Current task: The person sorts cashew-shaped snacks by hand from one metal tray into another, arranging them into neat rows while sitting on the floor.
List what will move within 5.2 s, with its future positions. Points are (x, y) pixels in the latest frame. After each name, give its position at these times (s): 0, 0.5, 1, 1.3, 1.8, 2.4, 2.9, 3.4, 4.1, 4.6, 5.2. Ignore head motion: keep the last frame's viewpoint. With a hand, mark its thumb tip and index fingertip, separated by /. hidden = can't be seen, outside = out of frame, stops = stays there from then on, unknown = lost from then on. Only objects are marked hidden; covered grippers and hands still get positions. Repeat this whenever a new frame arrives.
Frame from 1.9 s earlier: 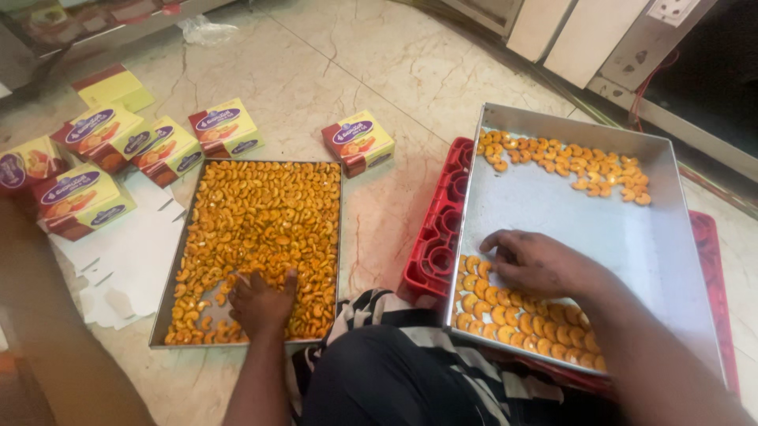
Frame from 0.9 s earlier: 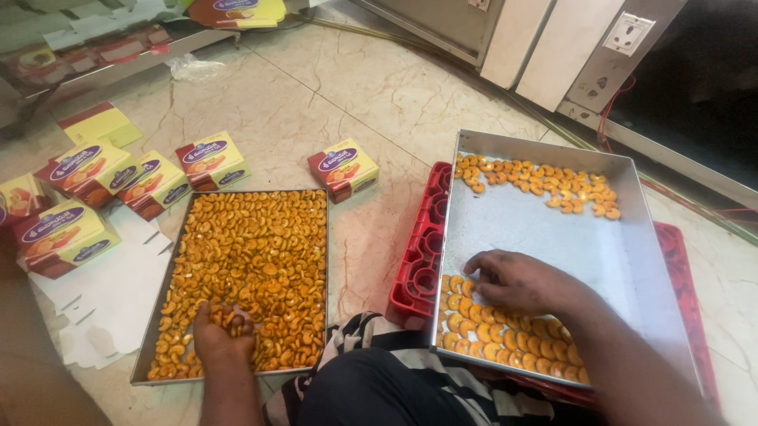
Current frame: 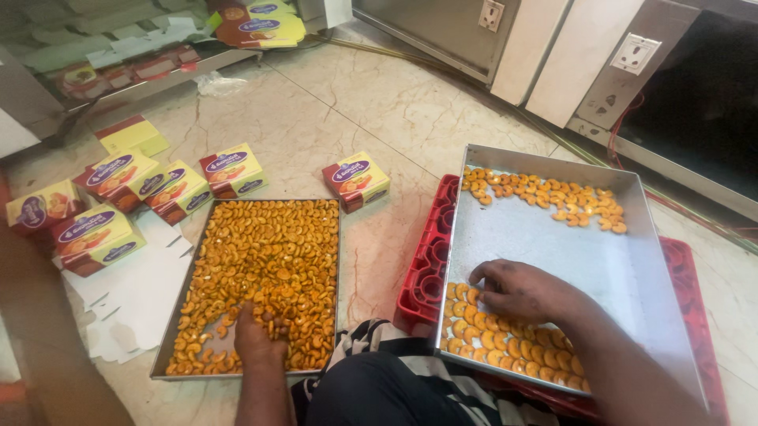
handful of cashew-shaped snacks: (270, 322) (275, 315) (454, 218) (475, 235) (459, 237) (460, 243) (466, 238) (492, 263) (474, 254) (480, 261) (491, 267)
orange cashew-shaped snack: hidden hidden (477, 214) (506, 233) (512, 276) (485, 304) stops
left hand: (248, 303)/(251, 304) (254, 298)/(259, 297) (470, 198)/(466, 202) (495, 227)/(490, 229) (477, 223)/(472, 227) (471, 222)/(468, 226) (484, 228)/(475, 233) (522, 259)/(498, 225) (490, 227)/(486, 230) (471, 222)/(484, 225) (489, 234)/(487, 242)
right hand: (481, 300)/(477, 283) (480, 298)/(475, 282) (495, 250)/(487, 237) (505, 245)/(503, 234) (518, 273)/(511, 261) (490, 304)/(491, 297) (490, 308)/(490, 301) (528, 275)/(513, 246) (502, 309)/(503, 301) (501, 312)/(498, 302) (505, 273)/(506, 262)

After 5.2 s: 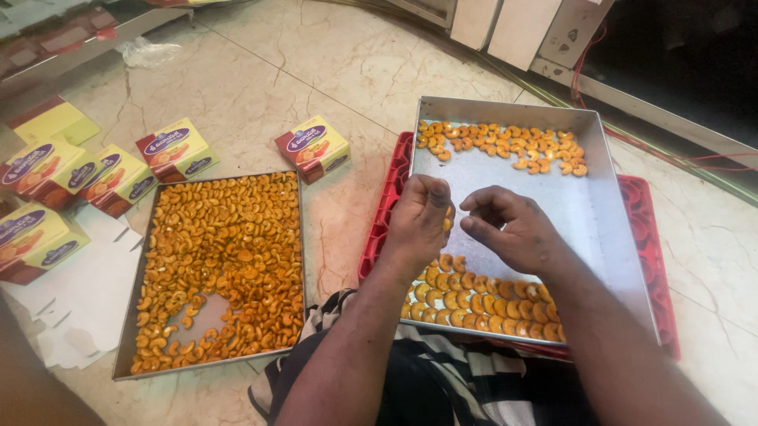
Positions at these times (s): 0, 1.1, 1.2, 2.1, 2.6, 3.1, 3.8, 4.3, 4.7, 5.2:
handful of cashew-shaped snacks: (445, 220) hidden hidden (446, 224) (444, 215) (447, 223) hidden hidden (463, 222) hidden
orange cashew-shaped snack: hidden (482, 211) (486, 222) (472, 263) hidden hidden (477, 266) stops
orange cashew-shaped snack: hidden hidden hidden hidden hidden (452, 225) (494, 249) (490, 268) stops
left hand: (439, 186)/(442, 195) (460, 188)/(461, 196) (461, 186)/(460, 196) (454, 183)/(455, 196) (429, 179)/(447, 184) (440, 181)/(449, 195) (453, 188)/(456, 201) (451, 189)/(457, 205) (458, 191)/(462, 204) (499, 222)/(476, 208)
right hand: (462, 225)/(463, 213) (486, 215)/(476, 201) (494, 224)/(483, 210) (480, 268)/(475, 255) (451, 234)/(452, 195) (452, 241)/(461, 233) (496, 249)/(499, 240) (497, 267)/(496, 261) (496, 269)/(491, 261) (496, 247)/(492, 224)

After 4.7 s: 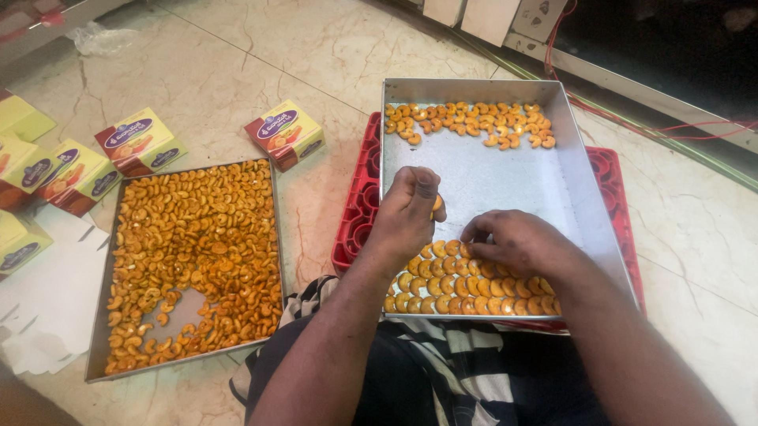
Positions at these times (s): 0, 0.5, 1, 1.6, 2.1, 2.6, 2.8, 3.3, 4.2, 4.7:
orange cashew-shaped snack: hidden hidden hidden hidden hidden hidden hidden hidden (525, 213) (494, 242)
left hand: (428, 172)/(435, 186) (470, 202)/(450, 189) (484, 212)/(457, 198) (469, 193)/(443, 189) (461, 186)/(443, 187) (458, 188)/(443, 193) (458, 186)/(445, 195) (479, 205)/(458, 194) (462, 189)/(454, 210) (464, 192)/(454, 208)
right hand: (472, 249)/(467, 242) (469, 227)/(465, 204) (462, 248)/(462, 220) (485, 245)/(488, 237) (490, 246)/(485, 242) (489, 245)/(483, 242) (490, 245)/(485, 241) (462, 250)/(469, 228) (532, 224)/(529, 214) (495, 245)/(499, 239)

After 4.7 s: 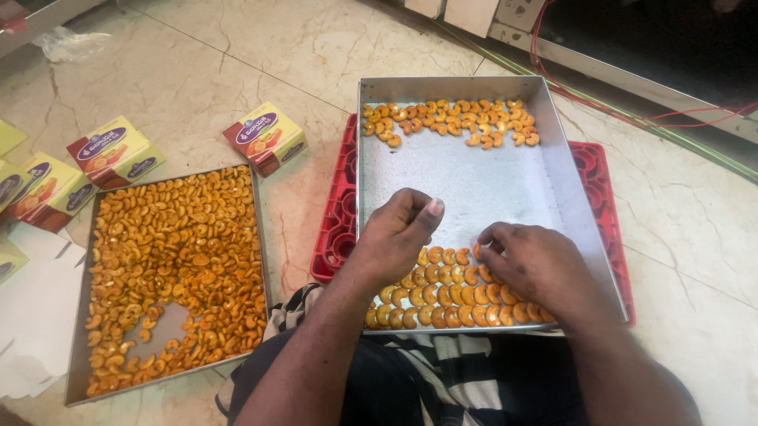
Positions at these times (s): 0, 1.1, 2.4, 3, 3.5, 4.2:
left hand: (441, 201)/(434, 216) (426, 202)/(437, 209) (441, 212)/(440, 229) (439, 210)/(437, 228) (439, 211)/(436, 225) (428, 213)/(438, 204)
right hand: (478, 254)/(483, 245) (444, 281)/(449, 250) (505, 242)/(500, 235) (501, 251)/(510, 248) (499, 248)/(495, 244) (464, 274)/(465, 244)

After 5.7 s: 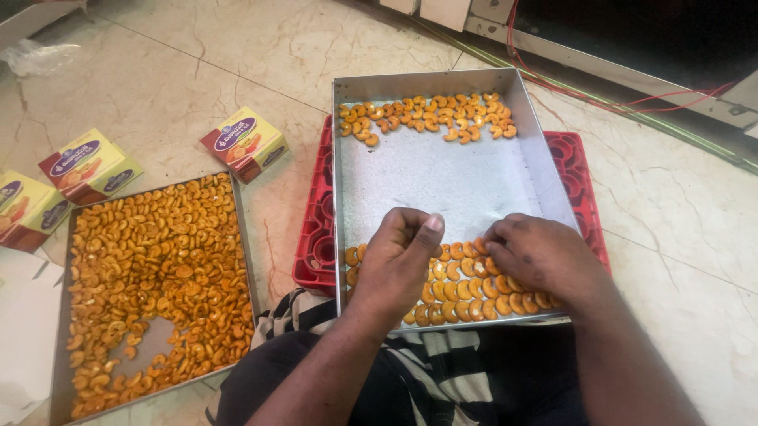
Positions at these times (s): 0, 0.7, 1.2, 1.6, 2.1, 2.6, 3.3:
handful of cashew-shaped snacks: hidden (409, 249) (412, 245) (418, 261) (419, 260) (420, 257) (415, 253)
orange cashew-shaped snack: hidden (407, 239) (415, 240) (418, 248) (503, 221) (491, 242) (490, 245)
left hand: (438, 217)/(436, 226) (369, 203)/(406, 210) (383, 208)/(414, 217) (410, 210)/(424, 224) (418, 216)/(424, 228) (413, 212)/(420, 222) (395, 206)/(413, 216)
right hand: (487, 247)/(490, 246) (452, 262)/(456, 234) (427, 273)/(427, 249) (442, 267)/(435, 246) (511, 226)/(512, 214) (498, 248)/(498, 239) (497, 249)/(498, 241)

